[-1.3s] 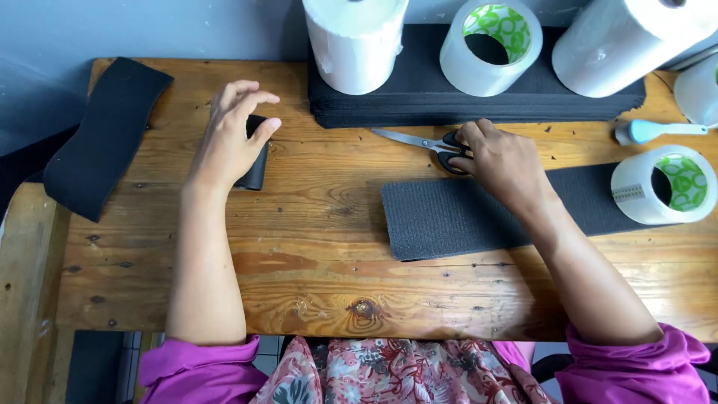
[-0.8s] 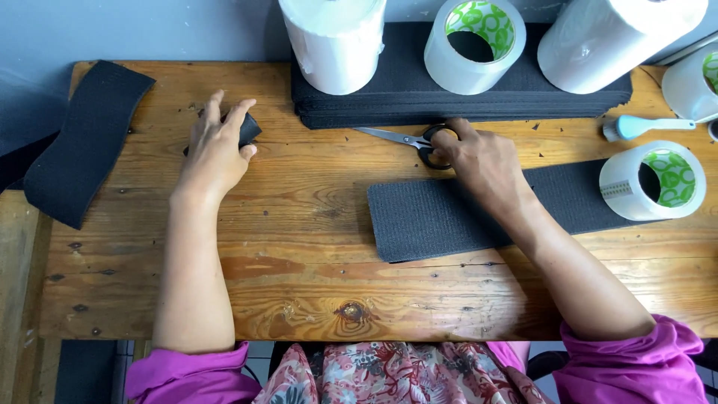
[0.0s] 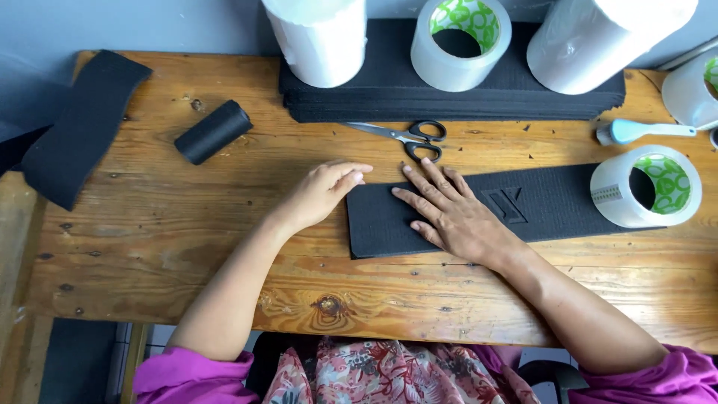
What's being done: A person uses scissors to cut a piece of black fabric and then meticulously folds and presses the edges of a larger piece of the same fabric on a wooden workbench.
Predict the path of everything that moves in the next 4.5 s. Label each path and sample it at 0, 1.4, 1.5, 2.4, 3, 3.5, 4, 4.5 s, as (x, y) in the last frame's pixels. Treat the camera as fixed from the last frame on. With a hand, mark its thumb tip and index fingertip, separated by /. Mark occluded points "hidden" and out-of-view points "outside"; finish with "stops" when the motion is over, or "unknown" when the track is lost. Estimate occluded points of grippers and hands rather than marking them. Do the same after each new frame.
left hand: (360, 175)/(369, 170) (352, 210)/(356, 169) (353, 207)/(356, 164) (349, 201)/(351, 155) (357, 190)/(359, 166) (353, 186)/(353, 150) (358, 179)/(349, 149) (353, 183)/(357, 166)
right hand: (412, 223)/(398, 192) (415, 224)/(394, 195) (417, 221)/(393, 198) (401, 236)/(385, 203) (400, 225)/(386, 193) (399, 222)/(385, 190) (395, 220)/(383, 187) (402, 219)/(392, 187)

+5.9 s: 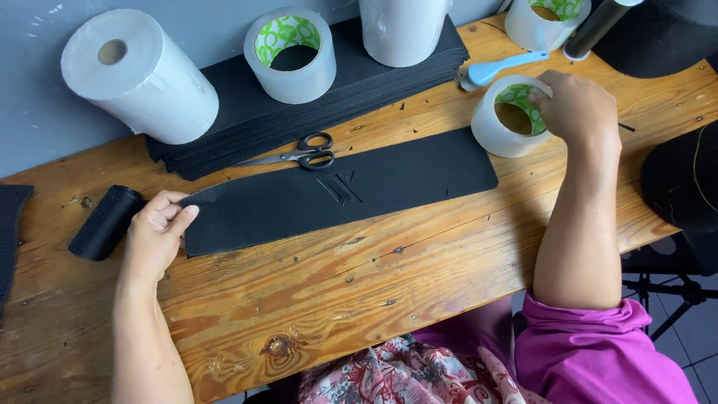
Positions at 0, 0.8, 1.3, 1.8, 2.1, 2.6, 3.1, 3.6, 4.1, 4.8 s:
layered black fabric strip with cut-out logo: (339, 189) (323, 203) (314, 190) (298, 200) (294, 192) (288, 200) (284, 195) (287, 191) (292, 188) (307, 196)
clear tape roll with green core: (514, 117) (526, 125) stops
left hand: (195, 209)/(195, 207) (169, 207)/(166, 204) (134, 229)/(131, 220) (136, 237)/(134, 242) (136, 235)/(134, 245) (126, 235)/(126, 243) (124, 235)/(119, 232) (127, 233)/(123, 239) (133, 233)/(127, 237) (154, 233)/(131, 223)
right hand: (537, 94)/(541, 93) (433, 190)/(433, 156) (447, 152)/(448, 131) (439, 147)/(473, 136) (453, 138)/(459, 106) (436, 147)/(447, 131) (437, 128)/(460, 134) (443, 114)/(472, 130) (447, 113)/(460, 125) (449, 144)/(437, 127)

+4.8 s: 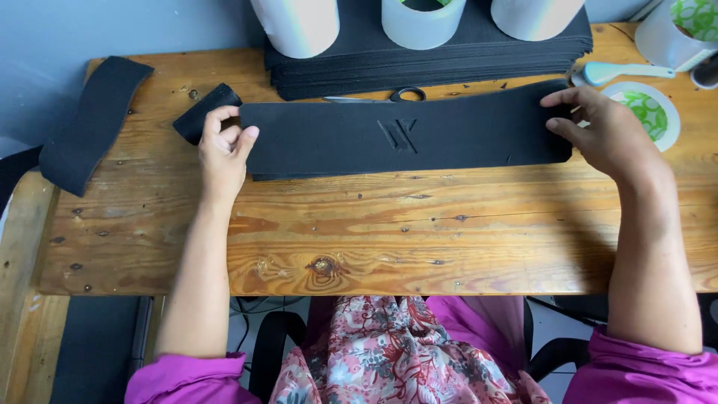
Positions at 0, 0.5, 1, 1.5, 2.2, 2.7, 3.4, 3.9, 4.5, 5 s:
layered black fabric strip with cut-out logo: (398, 136) (409, 133) (409, 135) (410, 134) (415, 136) (415, 133) (400, 139) (376, 143) stops
left hand: (254, 129)/(239, 113) (264, 142)/(255, 113) (264, 136)/(247, 138) (266, 136)/(258, 126) (278, 148)/(260, 150) (279, 146)/(262, 146) (265, 141)/(246, 131) (243, 140)/(224, 135) stops
right hand: (553, 125)/(546, 106) (560, 121)/(575, 100) (555, 120)/(577, 112) (555, 120)/(574, 116) (560, 116)/(580, 112) (561, 116)/(580, 112) (550, 127)/(573, 113) (528, 135)/(550, 129) stops

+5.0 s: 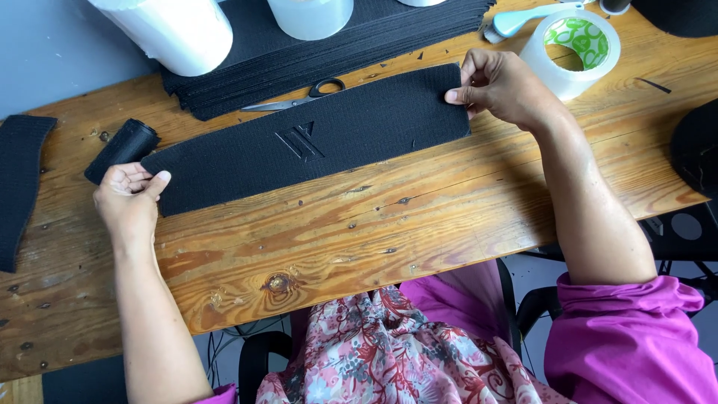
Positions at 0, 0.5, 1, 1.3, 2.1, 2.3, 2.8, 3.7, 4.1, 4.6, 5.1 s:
layered black fabric strip with cut-out logo: (298, 143) (299, 143) (300, 144) (299, 144) (320, 132) (324, 131) (329, 130) (332, 127) (333, 124) stops
left hand: (166, 172)/(146, 169) (166, 172)/(145, 169) (166, 174)/(145, 167) (167, 175)/(144, 168) (171, 172)/(151, 165) (171, 174)/(154, 168) (181, 170)/(150, 167) (191, 192)/(184, 153) (193, 185)/(140, 135) (193, 180)/(169, 148) (190, 179)/(171, 148)
right hand: (446, 97)/(468, 88) (447, 97)/(467, 89) (447, 98)/(465, 90) (447, 100)/(466, 91) (465, 80)/(483, 71) (467, 79)/(486, 68) (471, 75)/(492, 66) (475, 72)/(497, 67) stops

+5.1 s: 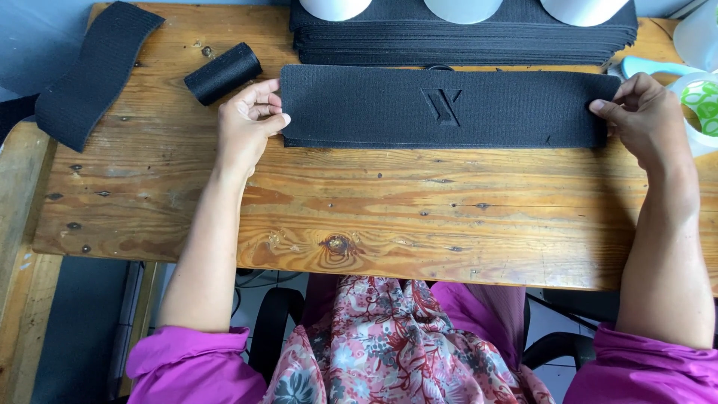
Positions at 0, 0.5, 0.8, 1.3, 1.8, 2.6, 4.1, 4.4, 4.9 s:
left hand: (288, 118)/(281, 82) (289, 119)/(278, 92) (289, 123)/(294, 93) (292, 128)/(297, 94) (293, 132)/(298, 91) (294, 133)/(296, 86) (291, 125)/(296, 92) (289, 123)/(294, 81) (288, 122)/(295, 82)

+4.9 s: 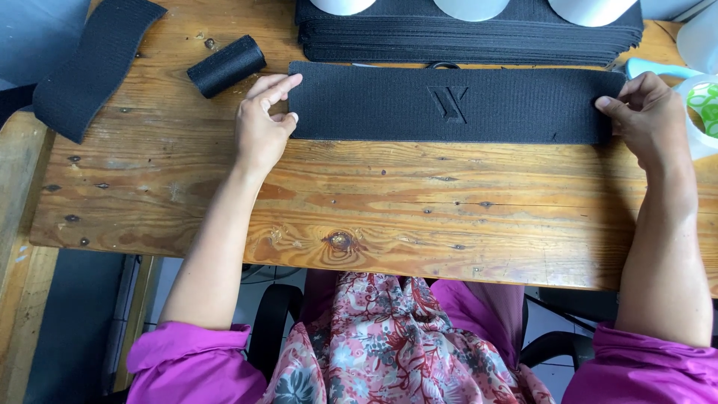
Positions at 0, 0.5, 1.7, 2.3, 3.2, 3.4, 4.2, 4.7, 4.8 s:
layered black fabric strip with cut-out logo: (448, 104) (449, 106) (391, 134) (403, 121) (411, 139) (393, 128) (373, 133) (372, 126) (371, 122)
left hand: (291, 117)/(300, 76) (295, 118)/(299, 77) (222, 172)/(216, 143) (225, 150)/(222, 142) (578, 143)/(583, 125) (565, 145)/(563, 129) (549, 142)/(542, 129) stops
right hand: (600, 97)/(625, 99) (600, 98)/(626, 100) (559, 112)/(589, 111) (577, 104)/(601, 109) (542, 158)/(549, 150) (531, 160)/(542, 157) (513, 194)/(520, 191) (508, 196)/(521, 192) (508, 197)/(520, 191)

